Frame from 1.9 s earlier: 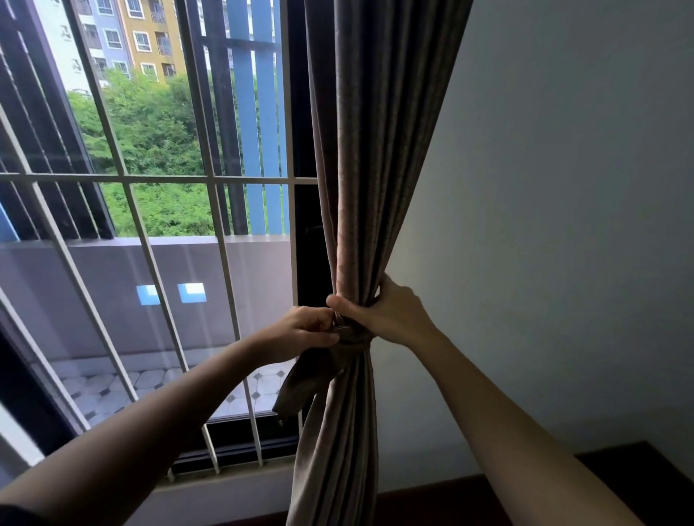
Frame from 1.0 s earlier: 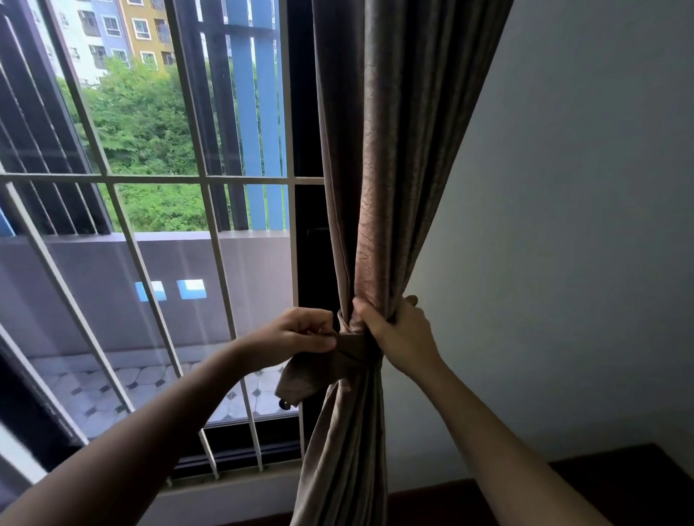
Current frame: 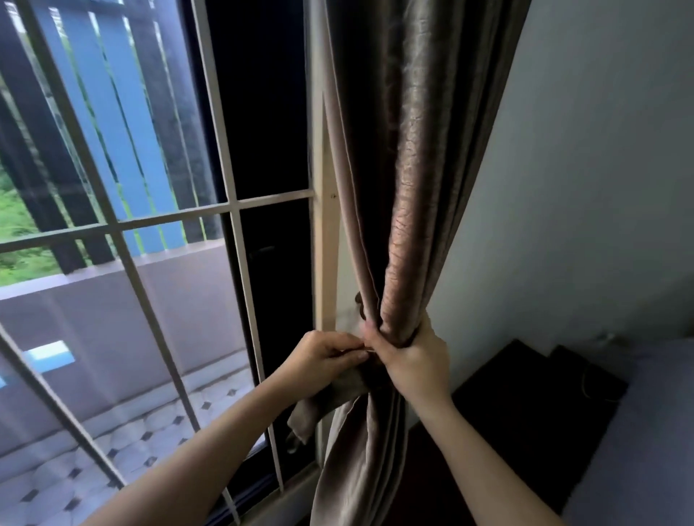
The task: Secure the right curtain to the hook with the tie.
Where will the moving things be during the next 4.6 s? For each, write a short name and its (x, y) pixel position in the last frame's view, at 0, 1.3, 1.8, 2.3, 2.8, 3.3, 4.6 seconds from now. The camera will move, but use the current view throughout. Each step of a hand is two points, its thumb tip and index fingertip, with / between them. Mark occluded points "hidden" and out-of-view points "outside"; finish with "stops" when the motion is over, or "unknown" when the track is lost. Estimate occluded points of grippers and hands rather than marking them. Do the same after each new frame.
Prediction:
brown pleated curtain: (401, 277) (445, 274) (449, 269) (444, 265) (435, 267) (424, 269) (344, 268)
brown fabric curtain tie: (347, 386) (391, 335) (404, 325) (401, 326) (395, 329) (388, 330) (349, 330)
left hand: (368, 358)/(377, 347) (361, 333)/(365, 332) (366, 314)/(372, 308) (371, 313)/(372, 310) (364, 318)/(368, 327) (367, 327)/(369, 312) (320, 325)/(323, 314)
right hand: (367, 322)/(392, 307) (418, 314)/(436, 301) (423, 306)/(444, 299) (421, 302)/(443, 291) (410, 300)/(429, 292) (400, 306)/(423, 295) (372, 338)/(372, 313)

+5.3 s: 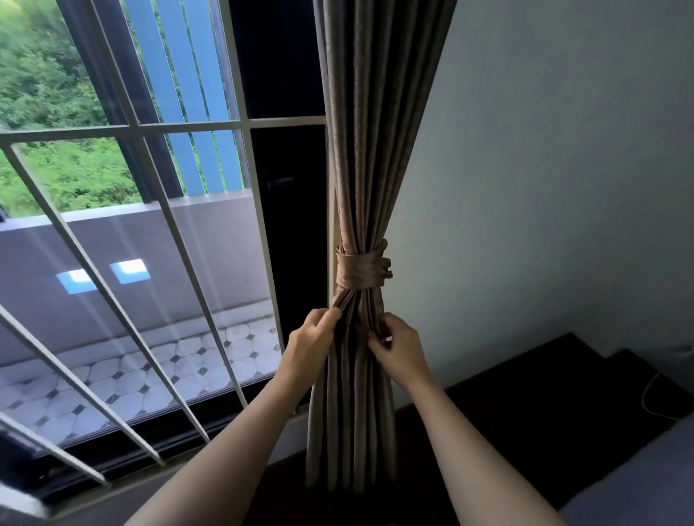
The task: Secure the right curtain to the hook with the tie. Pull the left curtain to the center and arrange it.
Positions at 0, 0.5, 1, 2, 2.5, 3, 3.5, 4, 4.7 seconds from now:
left hand: (338, 320)/(340, 320) (337, 324)/(330, 329) (327, 328)/(319, 321) (314, 351)/(313, 361) (327, 349)/(316, 353) (86, 310)/(85, 334) outside unknown
right hand: (367, 333)/(368, 325) (355, 306)/(363, 298) (369, 320)/(365, 323) (385, 348)/(383, 344) (356, 345)/(372, 338) (144, 324)/(144, 321) outside unknown

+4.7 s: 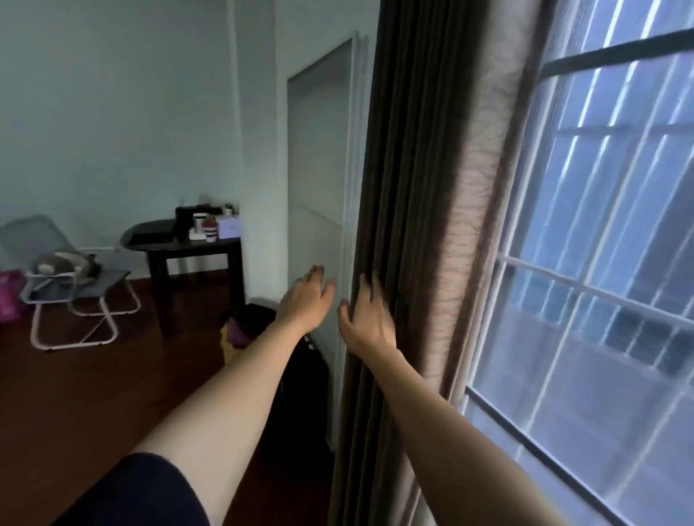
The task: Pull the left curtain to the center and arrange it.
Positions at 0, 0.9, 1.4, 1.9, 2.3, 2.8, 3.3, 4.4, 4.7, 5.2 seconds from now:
brown pleated curtain: (428, 244) (422, 213) (442, 217) (447, 242) (438, 265) (437, 267) (450, 267) (437, 273) (430, 265) (427, 257)
left hand: (333, 273)/(322, 260) (386, 126)/(379, 112) (390, 151)/(409, 144) (360, 251)/(376, 237) (357, 265)/(380, 251) (356, 262)/(384, 248) (371, 262)/(394, 258) (353, 269)/(372, 270) (363, 259)/(375, 271) (354, 255)/(379, 248)
right hand: (343, 296)/(365, 271) (389, 136)/(428, 98) (403, 143)/(427, 112) (370, 307)/(387, 289) (351, 317)/(367, 300) (352, 318)/(371, 297) (352, 325)/(375, 303) (355, 321)/(377, 304) (347, 305)/(365, 297) (398, 279)/(415, 267)

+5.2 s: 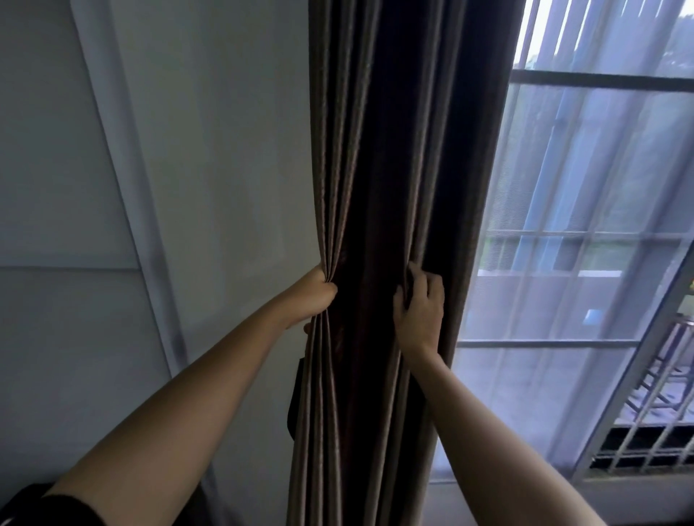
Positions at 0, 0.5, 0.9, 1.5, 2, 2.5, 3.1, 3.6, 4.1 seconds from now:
brown pleated curtain: (385, 255) (395, 266) (403, 266) (389, 263) (398, 263) (398, 261) (380, 256) (379, 256) (378, 250)
left hand: (332, 290)/(350, 268) (349, 290)/(365, 286) (384, 310)/(382, 288) (350, 300)/(359, 274) (353, 296)/(370, 282) (380, 289)/(379, 285) (359, 288)/(370, 271) (381, 299)/(387, 286) (372, 289)/(369, 258)
right hand: (402, 288)/(411, 268) (346, 375)/(341, 354) (331, 367)/(340, 360) (393, 312)/(424, 305) (364, 373)/(362, 348) (337, 389)/(339, 363) (409, 370)/(394, 345) (353, 391)/(353, 333) (337, 366)/(340, 346)

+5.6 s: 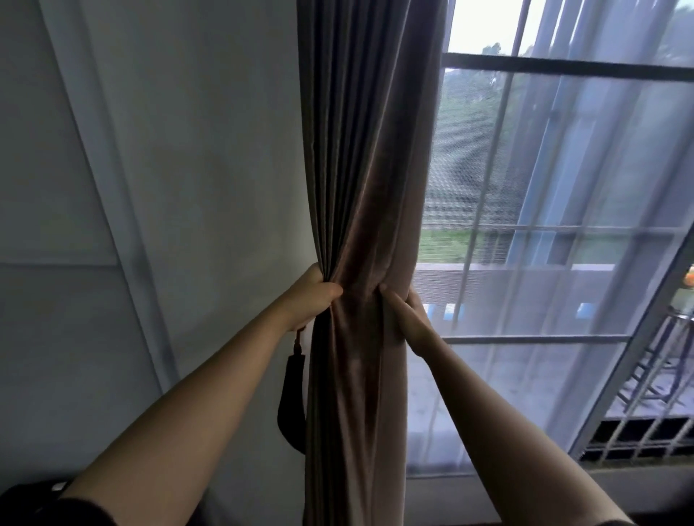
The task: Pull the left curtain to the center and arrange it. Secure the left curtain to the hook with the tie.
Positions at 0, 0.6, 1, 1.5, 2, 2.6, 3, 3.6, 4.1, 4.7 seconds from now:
brown pleated curtain: (360, 244) (365, 248) (372, 241) (374, 249) (371, 250) (368, 268) (368, 269) (359, 271) (361, 270) (356, 277)
brown fabric curtain tie: (292, 412) (292, 412) (292, 412) (292, 412) (292, 412) (292, 412) (294, 413) (274, 420) (325, 427) (331, 438)
left hand: (338, 296)/(359, 290) (357, 289)/(367, 265) (375, 296)/(378, 282) (380, 297)/(372, 273) (377, 296)/(367, 265) (290, 329)/(294, 331) (304, 377)/(297, 376) (306, 361)/(297, 365) (335, 340)/(334, 351) (344, 365)/(334, 377)
right hand: (380, 288)/(379, 281) (352, 336)/(371, 284) (314, 349)/(366, 294) (348, 332)/(356, 316) (352, 351)/(357, 331) (361, 347)/(362, 333) (357, 341)/(360, 339) (356, 348)/(360, 345) (357, 358)/(361, 363) (353, 371)/(348, 354)

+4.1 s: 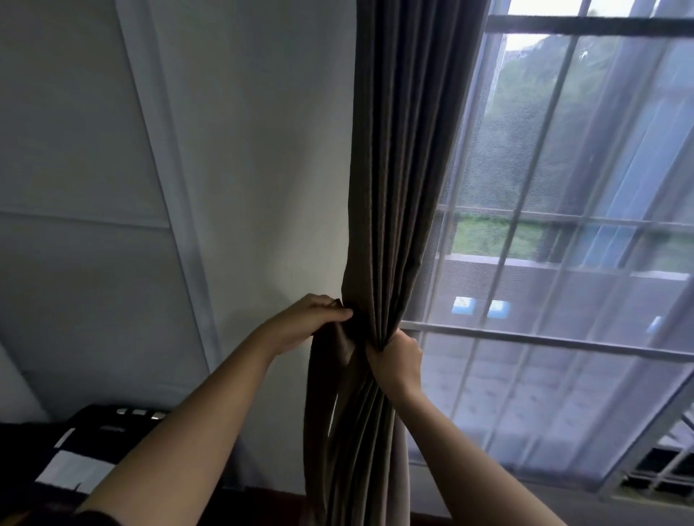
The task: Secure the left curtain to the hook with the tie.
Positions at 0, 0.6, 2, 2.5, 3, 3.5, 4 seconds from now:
brown pleated curtain: (384, 249) (379, 256) (374, 246) (363, 245) (361, 240) (349, 244) (361, 239)
brown fabric curtain tie: (323, 390) (328, 401) (401, 382) (368, 336) (382, 335) (357, 333) (345, 329)
left hand: (350, 315)/(349, 325) (355, 339)/(345, 349) (387, 333)/(358, 309) (363, 319)/(344, 308) (362, 318)/(348, 313) (357, 318)/(346, 306) (333, 312)/(336, 295)
right hand: (371, 335)/(375, 340) (366, 348)/(363, 331) (381, 338)/(378, 328) (373, 324)/(367, 302) (385, 304)/(376, 302) (338, 326)/(360, 278) (334, 297)/(346, 287)

